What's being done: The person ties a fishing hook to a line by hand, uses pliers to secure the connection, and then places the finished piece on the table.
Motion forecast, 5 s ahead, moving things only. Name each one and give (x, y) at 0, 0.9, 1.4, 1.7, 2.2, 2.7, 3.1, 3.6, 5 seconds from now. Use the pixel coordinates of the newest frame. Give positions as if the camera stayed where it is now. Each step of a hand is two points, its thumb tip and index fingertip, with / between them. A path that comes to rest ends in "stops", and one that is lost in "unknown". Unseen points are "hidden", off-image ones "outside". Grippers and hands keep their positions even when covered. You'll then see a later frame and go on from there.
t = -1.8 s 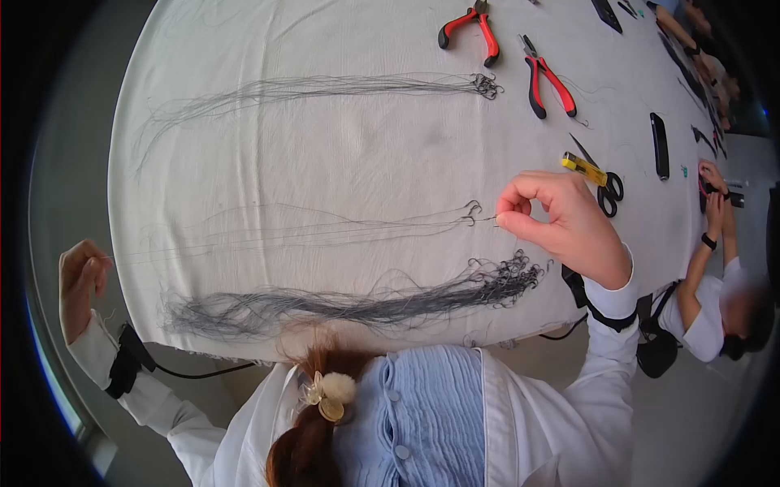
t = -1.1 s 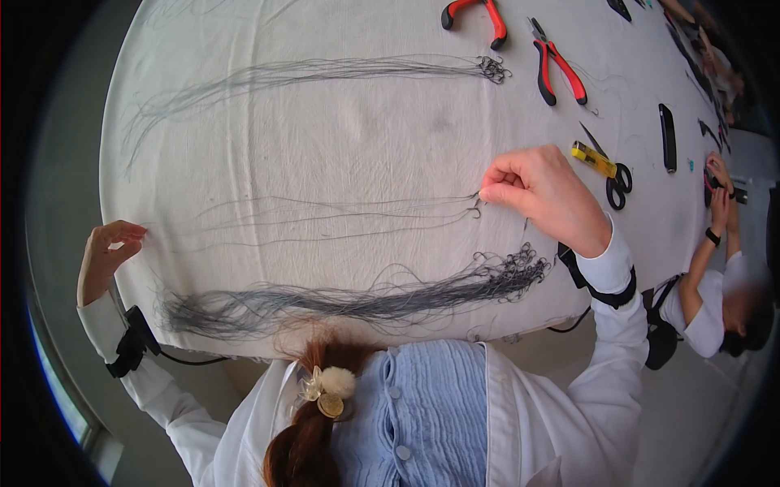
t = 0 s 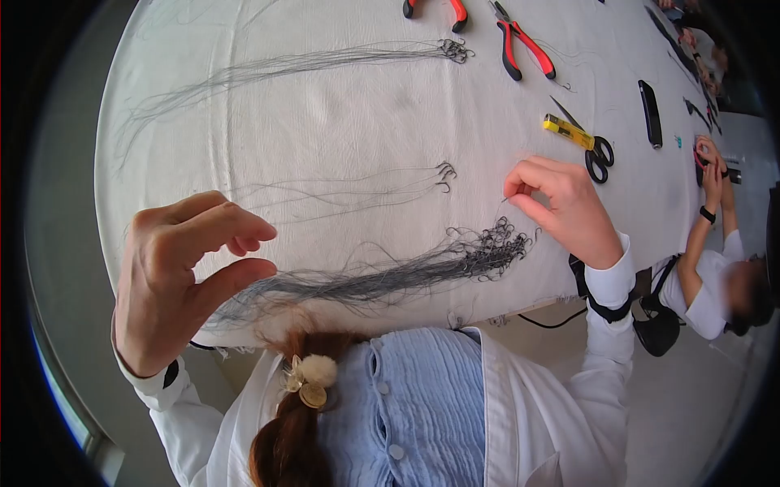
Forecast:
black fishing hook with thin line: (505, 200) (376, 174) (360, 167) (365, 163) (362, 172) (359, 176) (366, 199) (368, 191) (572, 3)
left hand: (277, 266)/(263, 241) (335, 194)/(330, 183) (330, 191)/(325, 181) (333, 194)/(334, 179) (319, 191)/(312, 176) (318, 199)/(317, 189) (332, 220)/(340, 207) (322, 213)/(314, 197) unknown
right hand: (521, 198)/(520, 189) (378, 180)/(389, 88) (370, 180)/(353, 174) (378, 171)/(383, 160) (378, 169)/(403, 85) (382, 182)/(375, 165) (366, 258)/(395, 265) (384, 186)/(419, 110) (585, 53)/(593, 20)

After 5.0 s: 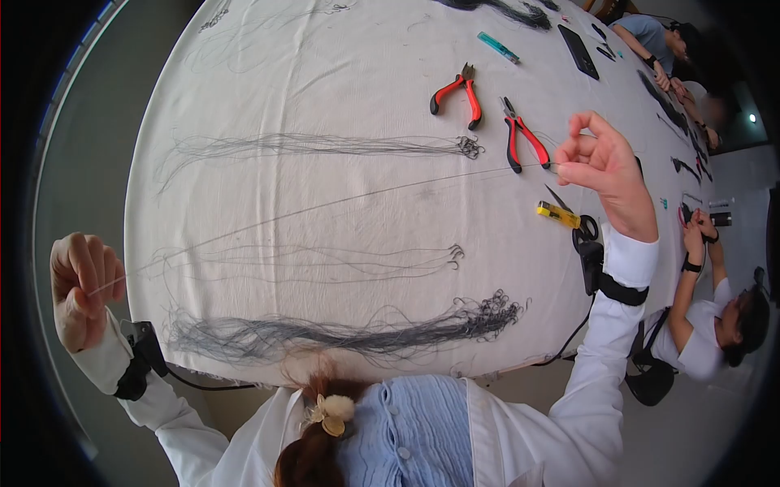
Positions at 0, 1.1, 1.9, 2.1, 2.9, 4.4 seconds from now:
black fishing hook with thin line: (550, 164) (483, 209) (493, 210) (493, 211) (467, 147) (459, 156)
left hand: (79, 306)/(88, 292) (156, 165)/(149, 177) (165, 170)/(157, 182) (166, 169)/(158, 181) (152, 170)/(148, 150) (327, 373)/(322, 330)
right hand: (568, 162)/(578, 130) (482, 191)/(510, 144) (499, 198)/(519, 162) (492, 203)/(497, 176) (479, 149)/(477, 139) (503, 300)/(509, 303)

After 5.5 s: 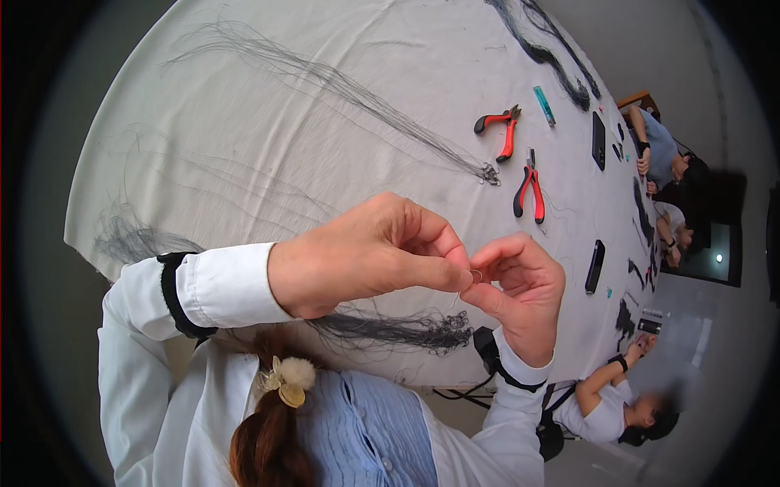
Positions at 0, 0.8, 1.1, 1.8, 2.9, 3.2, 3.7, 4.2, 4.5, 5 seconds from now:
black fishing hook with thin line: (477, 275) (484, 264) (477, 267) (467, 237) (469, 239) (469, 239) (463, 237) (462, 236) (467, 252) (465, 258)
left hand: (459, 285)/(455, 285) (465, 274)/(459, 267) (458, 275)/(449, 269) (462, 241)/(455, 248) (451, 227)/(448, 231) (452, 223)/(452, 231) (458, 223)/(455, 236) (450, 229)/(447, 233) (450, 261)/(444, 253) (432, 263)/(438, 257)
right hand: (460, 283)/(475, 264) (490, 267)/(503, 254) (484, 268)/(489, 257) (473, 245)/(456, 246) (481, 240)/(470, 249) (478, 240)/(465, 250) (475, 236)/(455, 252) (470, 234)/(459, 243) (471, 252)/(474, 251) (465, 265)/(477, 262)

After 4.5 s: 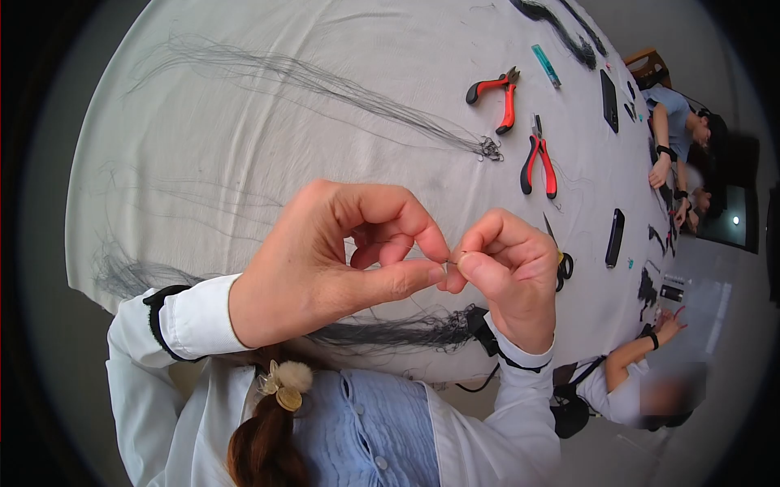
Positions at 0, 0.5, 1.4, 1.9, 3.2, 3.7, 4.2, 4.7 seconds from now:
black fishing hook with thin line: (452, 262) (451, 268) (451, 272) (445, 276) (438, 273) (445, 271) (442, 278) (436, 277)
left hand: (429, 278)/(421, 268) (411, 278)/(415, 273) (424, 298)/(424, 265) (410, 287)/(419, 273) (417, 284)/(408, 274) (397, 274)/(414, 261) (400, 278)/(427, 277) (414, 286)/(415, 275)
right hand: (459, 259)/(463, 258) (453, 274)/(467, 272) (463, 269)/(473, 268) (455, 268)/(451, 275) (462, 267)/(465, 269) (463, 257)/(452, 276) (455, 264)/(445, 287) (460, 272)/(459, 277)

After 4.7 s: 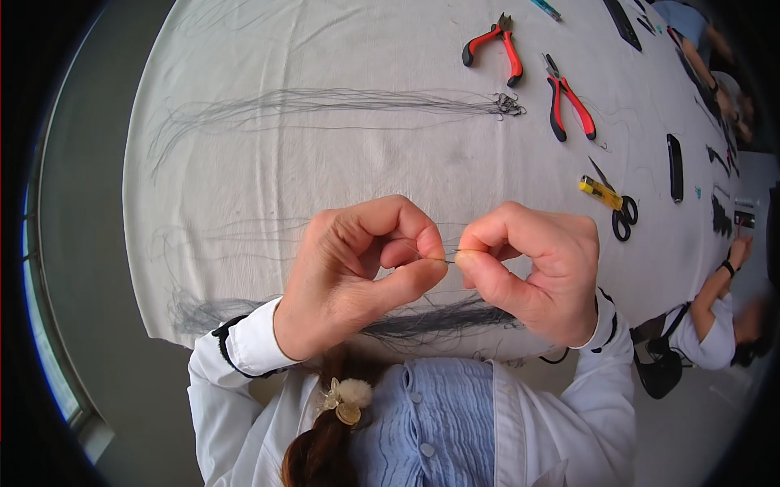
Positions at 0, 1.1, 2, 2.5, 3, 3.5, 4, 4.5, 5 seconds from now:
black fishing hook with thin line: (450, 259) (444, 235) (463, 242) (463, 245) (457, 251) (449, 258) (454, 254) (459, 250) (467, 248)
left hand: (430, 273)/(428, 262) (428, 249)/(423, 235) (429, 266)/(423, 244) (426, 263)/(425, 247) (423, 265)/(425, 251) (420, 269)/(421, 257) (434, 269)/(431, 251) (423, 243)/(424, 264) (434, 258)/(433, 247)
right hand: (473, 249)/(476, 254) (468, 235)/(474, 225) (479, 246)/(486, 236) (477, 247)/(486, 239) (481, 252)/(483, 242) (474, 266)/(476, 262) (474, 251)/(481, 247) (482, 245)/(488, 240) (491, 242)/(497, 239)

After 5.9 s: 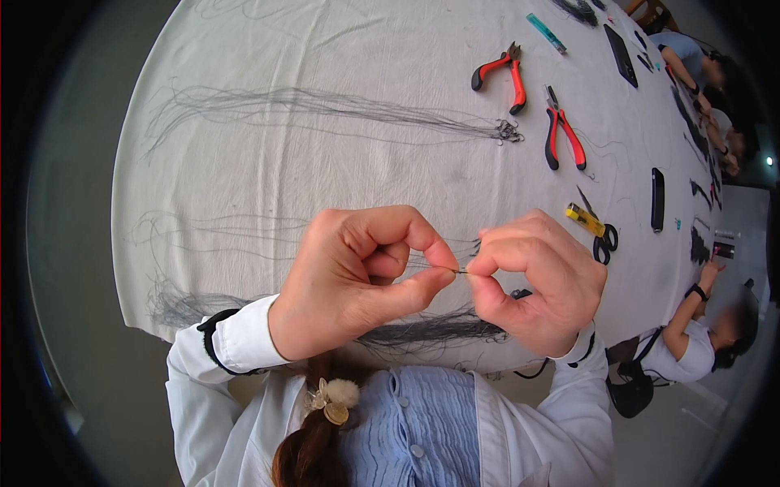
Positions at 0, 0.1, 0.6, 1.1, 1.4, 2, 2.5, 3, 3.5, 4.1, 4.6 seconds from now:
left hand: (434, 281)/(429, 271) (436, 281)/(435, 264) (430, 277)/(435, 261) (429, 280)/(427, 275) (445, 289)/(442, 271) (436, 285)/(435, 267) (432, 284)/(436, 272) (439, 284)/(441, 277) (440, 286)/(442, 263) stops
right hand: (483, 264)/(488, 265) (484, 263)/(492, 262) (475, 267)/(485, 261) (478, 270)/(481, 259) (484, 263)/(491, 261) (476, 269)/(484, 262) (470, 275)/(478, 268) (487, 270)/(484, 271) (482, 269)/(490, 261) (479, 265)/(482, 259) (468, 278)/(472, 269)

